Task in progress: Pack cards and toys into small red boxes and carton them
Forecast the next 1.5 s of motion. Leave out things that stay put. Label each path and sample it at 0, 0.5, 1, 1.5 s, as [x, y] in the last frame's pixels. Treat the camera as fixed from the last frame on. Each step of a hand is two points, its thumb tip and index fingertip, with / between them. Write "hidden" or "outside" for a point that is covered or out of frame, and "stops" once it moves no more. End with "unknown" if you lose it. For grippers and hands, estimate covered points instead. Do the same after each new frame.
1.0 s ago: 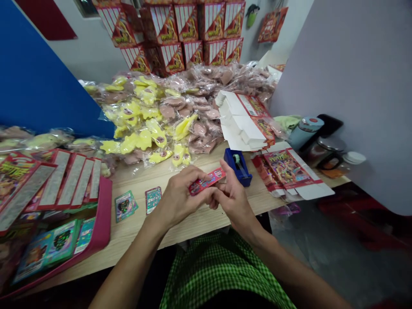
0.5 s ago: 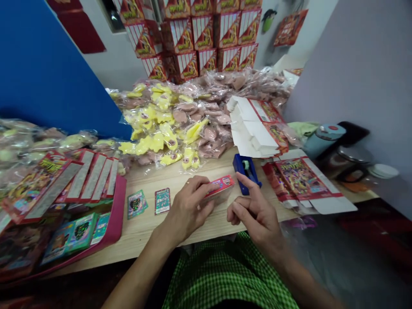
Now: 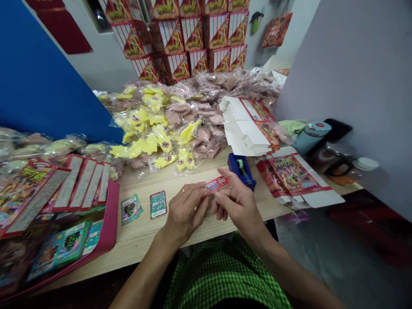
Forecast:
small red printed box: [216, 185] [211, 186] [202, 177] outside
left hand: [207, 196]/[210, 192] [219, 193]/[215, 192] [199, 181]/[200, 172] outside

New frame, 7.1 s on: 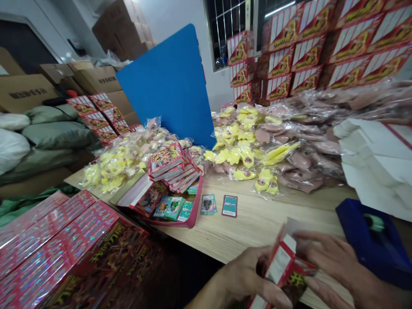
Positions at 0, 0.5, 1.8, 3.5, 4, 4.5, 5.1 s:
small red printed box: [285, 273] [301, 260] [279, 296] [293, 240] [291, 238] [281, 235] [281, 235]
left hand: outside/[304, 275] [295, 249]/[300, 241] [253, 248]/[251, 235] [272, 238]/[291, 235] [275, 241]/[285, 238] [273, 241]/[279, 234] [286, 242]/[287, 237]
right hand: [312, 273]/[294, 252] [324, 255]/[303, 240] [296, 256]/[281, 243] [395, 254]/[393, 256] [410, 287]/[409, 299] [285, 241]/[280, 208] [284, 241]/[295, 210]

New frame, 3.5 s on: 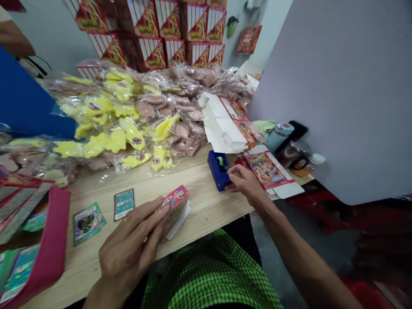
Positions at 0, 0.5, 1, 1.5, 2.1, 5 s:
small red printed box: [174, 209] [172, 209] [160, 214] [162, 213] [166, 212] hidden
left hand: [159, 219]/[169, 207] [160, 221]/[164, 214] [157, 223]/[156, 216] [165, 218]/[164, 213] [138, 185]/[136, 189] outside
right hand: [228, 175]/[228, 177] [231, 191]/[232, 197] [159, 221]/[161, 184] [162, 218]/[176, 179] [182, 199]/[182, 176] unknown

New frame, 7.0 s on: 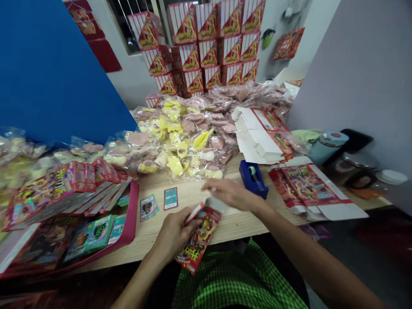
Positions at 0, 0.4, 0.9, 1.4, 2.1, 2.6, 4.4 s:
small red printed box: [198, 235] [203, 236] [215, 246] [211, 246] [219, 261] [218, 264] [214, 226]
bagged pale yellow toy: [213, 173] [217, 185] [209, 185] [205, 206] hidden hidden hidden
green holographic trading card: [147, 207] [147, 207] [147, 207] [147, 207] [147, 207] [147, 207] [154, 219]
left hand: [203, 222]/[200, 226] [194, 217]/[187, 206] [206, 221]/[192, 206] [200, 223]/[190, 207] [203, 230]/[197, 212] [200, 231]/[200, 215] [146, 221]/[150, 223]
right hand: [208, 191]/[201, 193] [218, 182]/[218, 179] [214, 178]/[223, 181] [219, 200]/[210, 183] [219, 210]/[217, 216] [220, 229]/[216, 228] unknown

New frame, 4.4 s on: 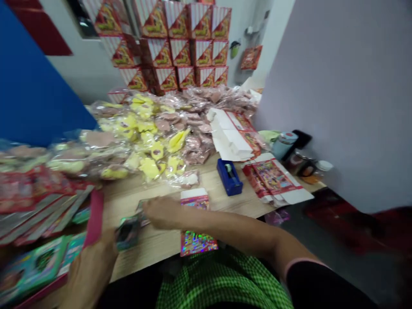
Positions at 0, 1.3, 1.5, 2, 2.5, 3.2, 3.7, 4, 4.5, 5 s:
small red printed box: [196, 227] [186, 209] [187, 210] [181, 213] [180, 210] [180, 213] [179, 212] [182, 211] [209, 200] [210, 200]
teal and orange trading card: hidden [180, 187] [178, 184] [168, 196] [176, 199] hidden hidden hidden hidden hidden
left hand: [116, 235]/[121, 237] [174, 204]/[174, 209] [178, 207]/[179, 211] [167, 208]/[167, 213] [166, 210]/[151, 200] [158, 217]/[165, 209] [168, 220]/[173, 213] [169, 225]/[176, 216] [202, 206]/[209, 197] [205, 207]/[210, 201]

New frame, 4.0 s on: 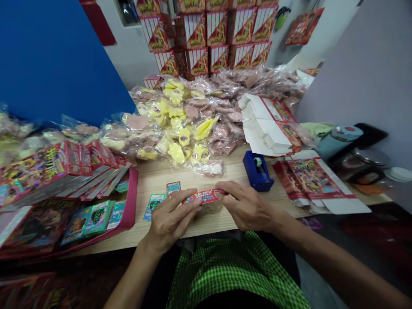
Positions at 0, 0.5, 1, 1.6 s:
small red printed box: [204, 198] [234, 192] stops
left hand: [194, 209]/[202, 202] [228, 197]/[238, 189] [231, 199]/[238, 194] [232, 199]/[235, 194]
right hand: [228, 203]/[216, 206] [268, 178]/[266, 180] [266, 186]/[271, 194] [242, 198]/[240, 168]

